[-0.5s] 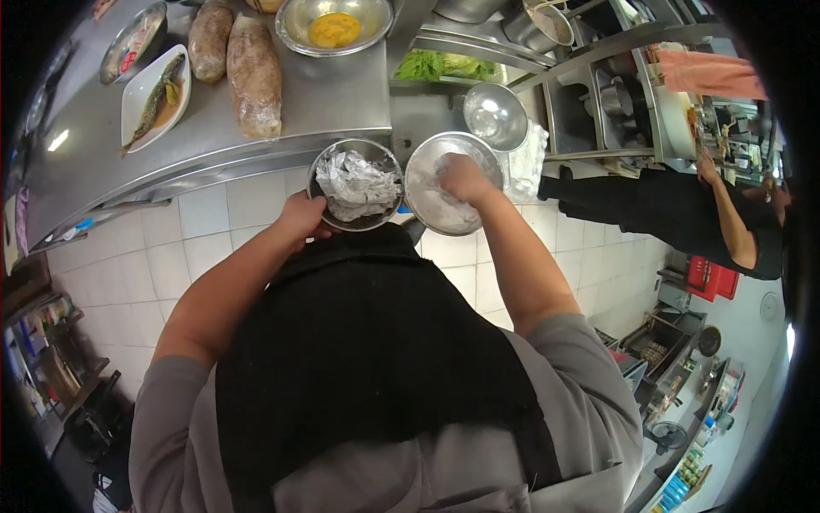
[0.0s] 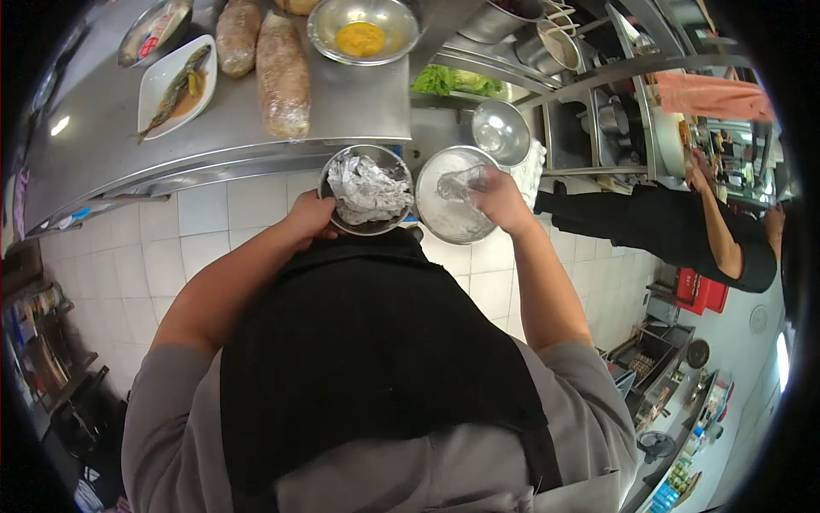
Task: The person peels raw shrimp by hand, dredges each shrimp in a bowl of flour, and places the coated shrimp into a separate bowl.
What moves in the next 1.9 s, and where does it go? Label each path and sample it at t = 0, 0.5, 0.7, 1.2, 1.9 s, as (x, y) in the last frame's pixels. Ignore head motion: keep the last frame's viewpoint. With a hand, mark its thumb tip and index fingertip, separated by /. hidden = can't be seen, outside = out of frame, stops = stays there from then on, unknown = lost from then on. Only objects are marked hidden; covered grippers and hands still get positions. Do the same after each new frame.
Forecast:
steel bowl of flour-coated shrimp: (366, 190) (351, 200) (356, 202) (287, 257) (143, 385)
flour-coated shrimp: (456, 186) (363, 195) hidden hidden hidden
left hand: (335, 201)/(342, 204) (324, 209)/(331, 209) (320, 216)/(330, 212) (261, 283)/(270, 288) (151, 402)/(156, 397)
right hand: (468, 195)/(464, 182) (365, 211)/(363, 185) (398, 197)/(401, 181) (534, 270)/(519, 261) (163, 290)/(170, 309)

